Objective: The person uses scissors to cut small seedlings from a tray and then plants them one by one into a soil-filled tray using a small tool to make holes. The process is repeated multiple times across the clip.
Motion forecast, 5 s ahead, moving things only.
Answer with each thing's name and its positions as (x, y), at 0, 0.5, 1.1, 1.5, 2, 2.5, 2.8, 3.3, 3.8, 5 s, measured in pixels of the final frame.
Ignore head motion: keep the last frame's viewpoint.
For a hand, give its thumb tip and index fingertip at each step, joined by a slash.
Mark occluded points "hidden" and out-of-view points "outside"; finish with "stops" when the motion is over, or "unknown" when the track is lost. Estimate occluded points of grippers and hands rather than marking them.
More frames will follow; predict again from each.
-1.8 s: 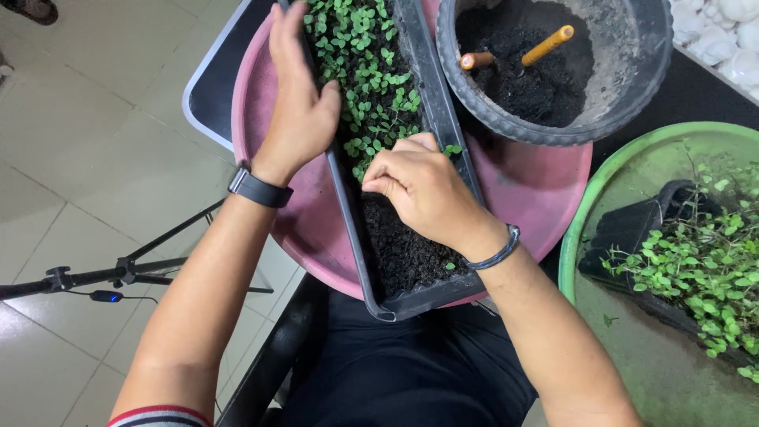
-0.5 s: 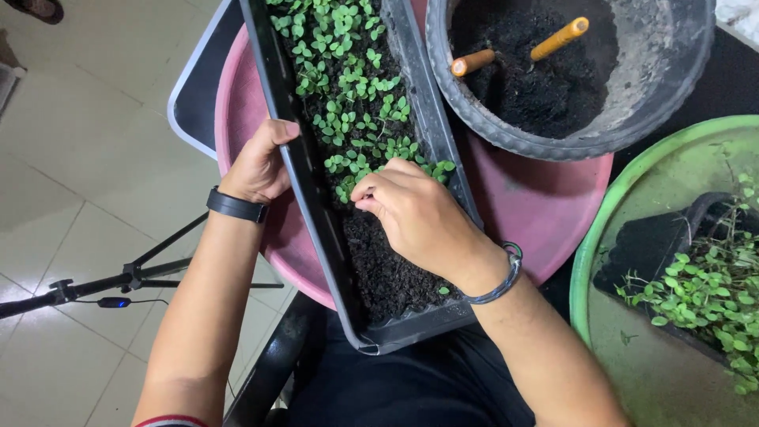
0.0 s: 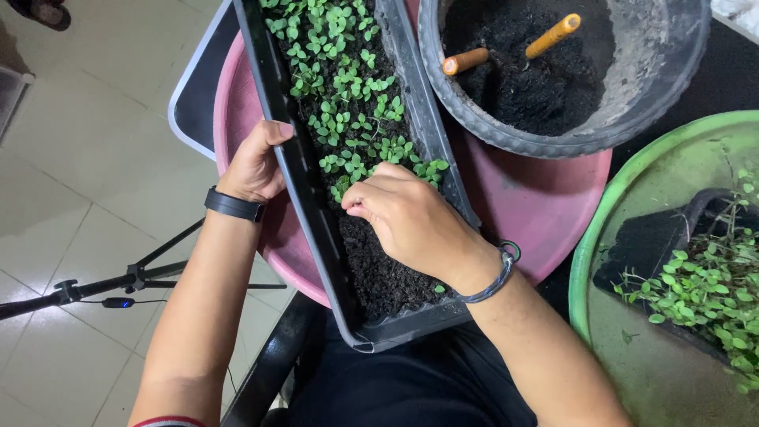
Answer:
black-handled scissors: (509, 250) (509, 250) (509, 250) (509, 250) (509, 250) (509, 250) (487, 251) (504, 256) outside outside
thin metal planting tool: (352, 206) (346, 208) (352, 190) (361, 187) (317, 206) (317, 206) hidden hidden hidden hidden
left hand: (291, 135)/(296, 131) (295, 136)/(306, 122) (301, 130)/(315, 119) (301, 125)/(310, 121) (299, 136)/(292, 103) (277, 87)/(259, 65) (274, 150)/(278, 126) (453, 344)/(463, 345) outside outside
right hand: (345, 204)/(346, 215) (338, 205)/(336, 216) (336, 202)/(339, 207) (341, 201)/(338, 203) (316, 204)/(320, 194) (527, 269)/(520, 260) (497, 279)/(496, 248) (527, 293)/(517, 289) outside outside

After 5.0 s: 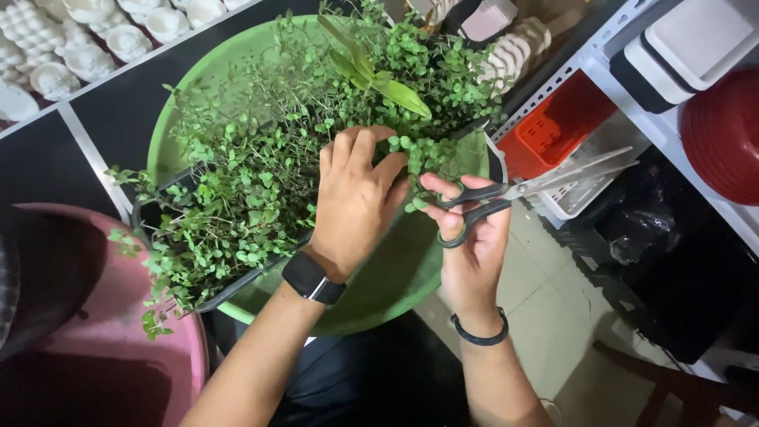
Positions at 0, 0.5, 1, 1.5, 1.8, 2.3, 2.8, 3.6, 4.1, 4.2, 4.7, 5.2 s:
black-handled scissors: (512, 192) (518, 184) (554, 180) (530, 178) (520, 176) (493, 182) (422, 210) (379, 221) (386, 218) (387, 218) (388, 214) (409, 201)
left hand: (404, 186)/(399, 169) (381, 174)/(380, 168) (373, 169)/(378, 155) (397, 153)/(396, 152) (396, 149)/(392, 148) (383, 211)/(379, 173) (260, 250)/(241, 238) (276, 256)/(235, 238) (296, 229)/(283, 217) (298, 225)/(287, 215) (311, 209)/(304, 211) (331, 219)/(326, 214)
right hand: (451, 212)/(464, 182) (457, 200)/(474, 174) (499, 188)/(514, 167) (480, 191)/(490, 172) (467, 192)/(480, 172) (436, 206)/(452, 180) (372, 250)/(385, 214) (350, 261)/(353, 229) (355, 257)/(364, 219) (356, 256)/(365, 218) (360, 251)/(368, 215) (371, 239)/(381, 204)

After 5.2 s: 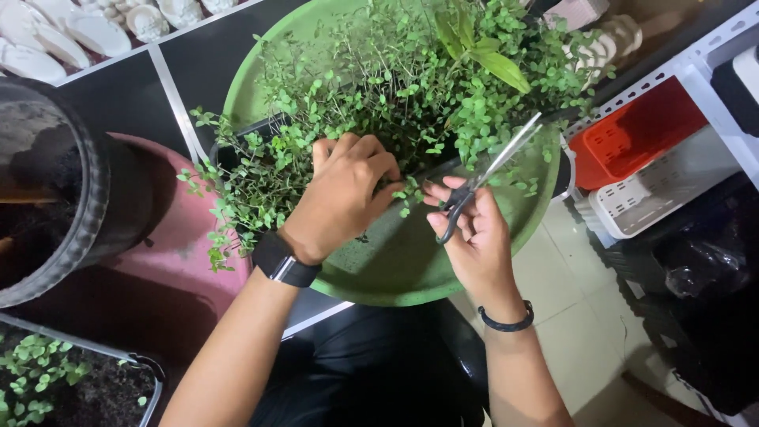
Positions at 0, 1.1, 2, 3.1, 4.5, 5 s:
black-handled scissors: (477, 184) (419, 241) (448, 203) (479, 195) (420, 219) (418, 220)
left hand: (393, 189)/(388, 184) (400, 138)/(377, 134) (372, 162)/(364, 159) (386, 185)/(376, 181) (399, 110)/(388, 114) (401, 130)/(413, 116)
right hand: (431, 215)/(446, 182) (430, 280)/(413, 269) (449, 239)/(423, 231) (427, 238)/(431, 203) (428, 254)/(400, 249) (421, 256)/(404, 250)

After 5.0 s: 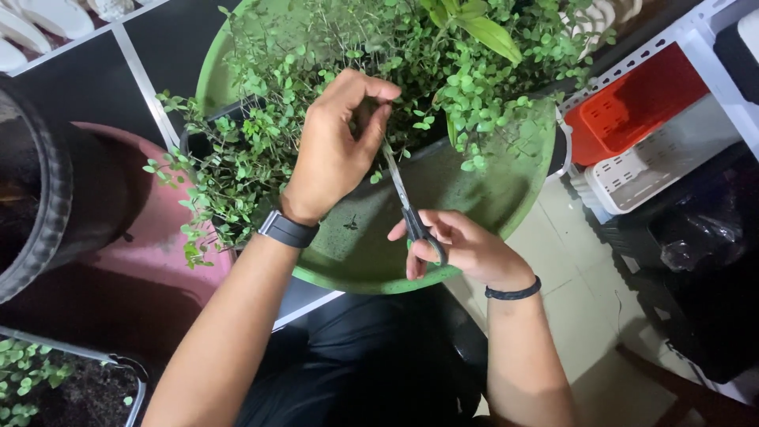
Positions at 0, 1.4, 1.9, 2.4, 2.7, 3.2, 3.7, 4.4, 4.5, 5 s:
black-handled scissors: (407, 208) (494, 194) (482, 176) (478, 164) (475, 162) (473, 156) (474, 151) (330, 286) (298, 304) (213, 303)
left hand: (385, 111)/(397, 96) (414, 137)/(394, 81) (408, 142)/(401, 73) (412, 142)/(405, 72) (411, 139)/(407, 75) (415, 144)/(410, 79) (411, 118)/(395, 77) (59, 202)/outside outside outside
right hand: (411, 245)/(394, 239) (484, 243)/(504, 205) (504, 240)/(519, 185) (508, 221)/(517, 166) (509, 218)/(512, 170) (513, 206)/(516, 173) (501, 210)/(512, 159) (344, 317)/(334, 290) (308, 335)/(291, 308) (237, 345)/(225, 303)

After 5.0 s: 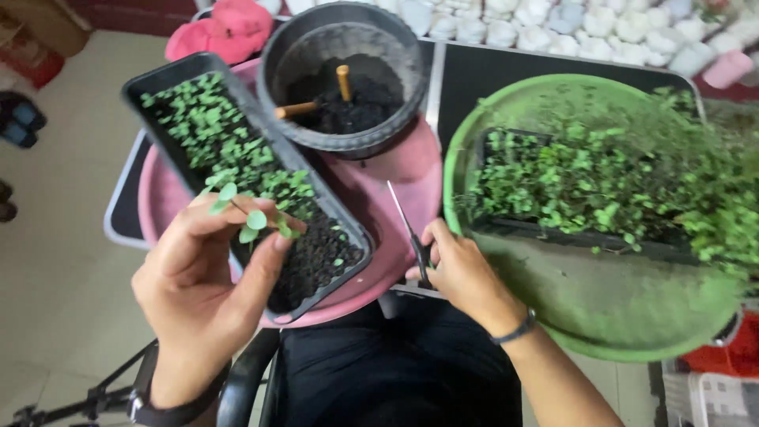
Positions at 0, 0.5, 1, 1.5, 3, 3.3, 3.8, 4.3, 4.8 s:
black-handled scissors: (414, 240) (383, 208) (350, 198) stops
small leafy seedling cutting: (247, 213) (173, 236) (171, 229) (247, 208) (250, 185) (245, 198) (245, 213) (245, 221) (245, 223)
left hand: (280, 243)/(247, 220) (186, 238)/(185, 239) (189, 232)/(185, 230) (244, 223)/(245, 217) (245, 258)/(236, 233) stops
right hand: (407, 281)/(428, 245) (394, 238)/(388, 231) (375, 223)/(375, 220) (252, 221)/(248, 206) (246, 192)/(245, 178) (244, 207)/(242, 191) (255, 220)/(233, 203) (255, 227)/(227, 209) (259, 224)/(231, 213)

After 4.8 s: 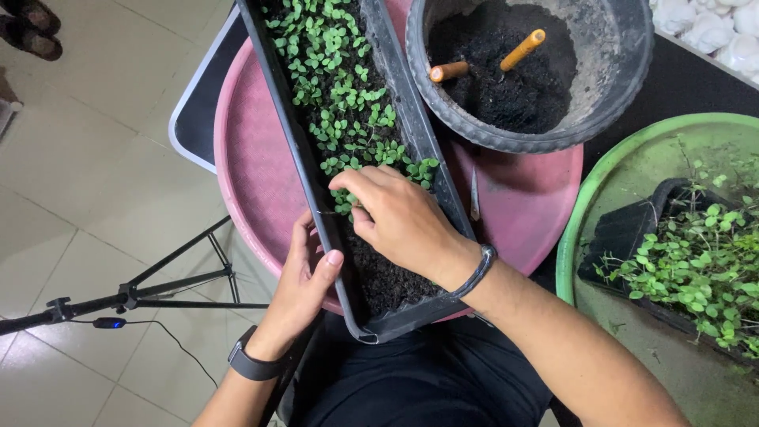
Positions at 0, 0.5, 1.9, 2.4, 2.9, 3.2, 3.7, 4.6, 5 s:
thin metal planting tool: (326, 213) (322, 210) (439, 215) (409, 219) (392, 232) (399, 232) (386, 236) (393, 246) (368, 249)
left hand: (340, 250)/(326, 201) (324, 214)/(321, 201) (370, 198)/(361, 201) (293, 194)/(291, 166) (295, 199)/(287, 171) (290, 191)/(286, 167) (290, 193)/(291, 171) (315, 199)/(320, 179) (308, 200)/(318, 189)
right hand: (359, 205)/(332, 184) (353, 202)/(334, 175) (458, 213)/(458, 208) (426, 223)/(426, 223) (405, 235)/(401, 234) (419, 241)/(414, 242) (399, 245)/(391, 247) (415, 262)/(405, 267) (385, 269)/(374, 273)

